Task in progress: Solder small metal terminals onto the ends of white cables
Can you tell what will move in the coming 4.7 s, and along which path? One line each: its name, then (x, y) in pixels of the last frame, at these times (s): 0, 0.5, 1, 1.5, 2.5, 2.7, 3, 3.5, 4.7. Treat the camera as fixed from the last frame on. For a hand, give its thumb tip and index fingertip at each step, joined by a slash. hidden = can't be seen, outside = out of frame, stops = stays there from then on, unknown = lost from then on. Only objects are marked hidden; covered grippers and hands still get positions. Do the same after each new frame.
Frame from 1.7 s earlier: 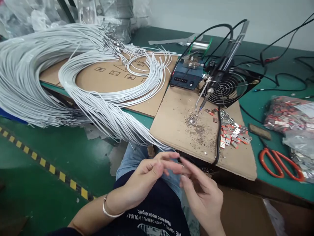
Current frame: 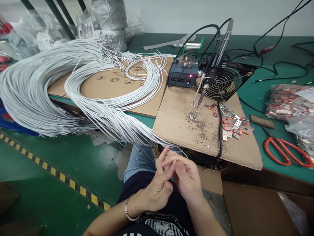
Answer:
left hand: (170, 186)/(178, 159) (159, 178)/(174, 158) (158, 176)/(175, 159) (162, 180)/(174, 166) (163, 167)/(167, 171) (162, 165)/(167, 171) (161, 162)/(166, 169) (163, 163)/(170, 165) (162, 164)/(168, 170)
right hand: (177, 161)/(164, 174) (175, 158)/(156, 161) (169, 168)/(158, 159) (169, 168)/(158, 162) (172, 171)/(167, 166) (173, 170)/(167, 165) (173, 170)/(169, 164) (183, 160)/(181, 166) (176, 171)/(179, 170)

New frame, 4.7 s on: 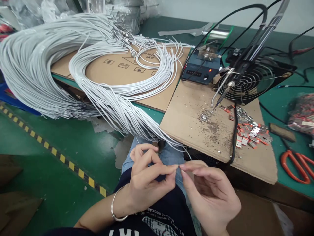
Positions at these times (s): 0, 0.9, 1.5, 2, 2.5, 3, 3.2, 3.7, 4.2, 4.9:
left hand: (170, 165)/(179, 172) (167, 165)/(176, 167) (170, 164)/(177, 164) (169, 159)/(178, 162) (168, 161)/(178, 166) (168, 161)/(177, 165) (167, 161)/(177, 165) (169, 164)/(177, 165) (170, 161)/(178, 164) (181, 170)/(187, 168)
right hand: (185, 174)/(192, 175) (182, 171)/(187, 169) (184, 169)/(189, 165) (188, 168)/(197, 160) (183, 167)/(180, 167) (181, 166)/(179, 168) (181, 167)/(179, 168) (181, 168)/(180, 173) (184, 167)/(181, 171) (182, 173)/(180, 168)

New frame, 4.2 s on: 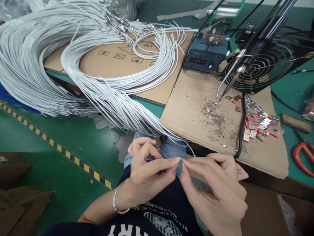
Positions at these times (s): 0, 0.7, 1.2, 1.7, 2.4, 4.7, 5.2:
white cable: hidden hidden hidden hidden hidden (153, 80) (164, 24)
left hand: (171, 158)/(179, 161) (182, 168)/(189, 166) (185, 171)/(195, 168) (186, 173)/(197, 171) (147, 147)/(158, 176) (144, 82)/(149, 87) (161, 26)/(161, 54)
right hand: (186, 164)/(182, 170) (184, 171)/(182, 165) (183, 169)/(184, 162) (183, 169)/(185, 162) (179, 170)/(177, 164) unknown

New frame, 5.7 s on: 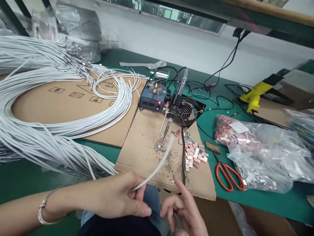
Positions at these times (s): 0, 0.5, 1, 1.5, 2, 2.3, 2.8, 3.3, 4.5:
white cable: (142, 184) (90, 186) (89, 185) (95, 183) (96, 184) (101, 188) (95, 186) (98, 185) (125, 198)
left hand: (154, 214)/(136, 208) (151, 197)/(153, 204) (153, 204)/(145, 207) (148, 188)/(141, 204) (151, 201)/(142, 206) (149, 203)/(141, 207) (145, 199)/(140, 206) (147, 196)/(140, 204) (136, 181)/(137, 181)
right hand: (183, 229)/(166, 185) (137, 206)/(136, 227) (145, 194)/(148, 205) (145, 199)/(143, 192) (145, 195)/(149, 209) (165, 186)/(163, 203) (141, 194)/(141, 197) (143, 192)/(146, 203) (213, 172)/(213, 170)

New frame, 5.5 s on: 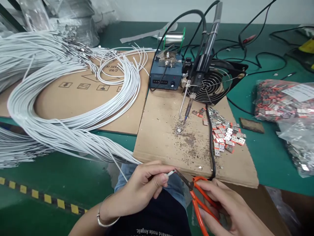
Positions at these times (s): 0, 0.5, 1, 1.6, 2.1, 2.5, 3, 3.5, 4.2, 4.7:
white cable: (122, 172) (122, 173) (137, 186) (134, 168) (140, 154) (142, 148) (141, 146) (140, 156) (147, 151) (149, 149)
orange-handled scissors: (225, 183) (201, 197) (238, 180) (275, 163) stops
small metal terminal: hidden hidden hidden hidden hidden hidden hidden (201, 131) (184, 123) (184, 122)
left hand: (170, 175)/(182, 171) (172, 176)/(185, 173) (156, 164)/(156, 166) (162, 152)/(154, 156) (175, 135)/(166, 137) (175, 134)/(166, 137) (175, 133)/(165, 137) (178, 131)/(176, 135) (180, 125)/(183, 130) (182, 124)/(185, 128)

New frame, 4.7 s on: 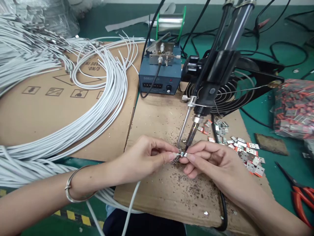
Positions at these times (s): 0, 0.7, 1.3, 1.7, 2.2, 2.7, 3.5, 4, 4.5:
left hand: (180, 157)/(185, 161) (180, 157)/(181, 164) (179, 158)/(182, 165) (179, 157)/(181, 163) (180, 158)/(180, 165) stops

